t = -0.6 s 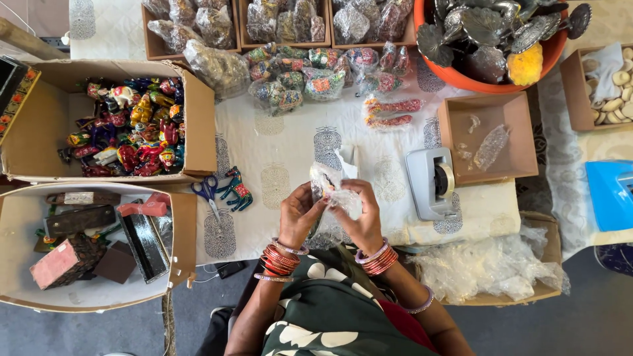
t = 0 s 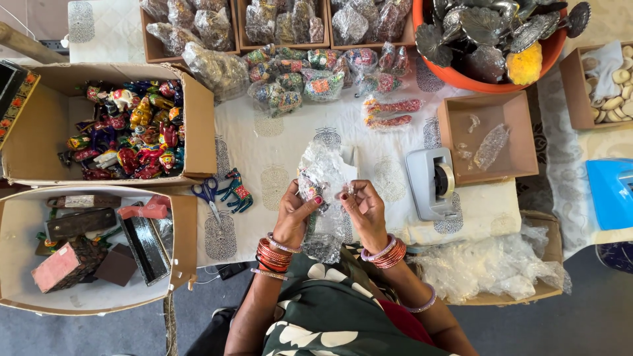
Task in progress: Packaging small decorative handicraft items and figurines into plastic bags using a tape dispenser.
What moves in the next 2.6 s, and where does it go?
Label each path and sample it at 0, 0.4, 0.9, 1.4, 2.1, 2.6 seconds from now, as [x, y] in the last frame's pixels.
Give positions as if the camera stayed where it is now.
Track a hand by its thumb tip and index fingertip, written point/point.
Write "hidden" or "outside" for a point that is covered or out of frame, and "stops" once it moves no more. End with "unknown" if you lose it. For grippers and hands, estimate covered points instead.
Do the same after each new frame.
clear plastic wrap: [327, 178] [334, 180] [327, 190] [330, 195] [324, 197] [324, 192]
left hand: [319, 201]/[314, 177] [330, 216]/[324, 184] [330, 213]/[323, 184] [336, 214]/[326, 183] [336, 217]/[327, 184] [320, 197]/[324, 179]
right hand: [343, 198]/[346, 189] [342, 195]/[334, 164] [343, 191]/[337, 176] [342, 200]/[334, 189] [339, 208]/[322, 197] [343, 204]/[332, 189]

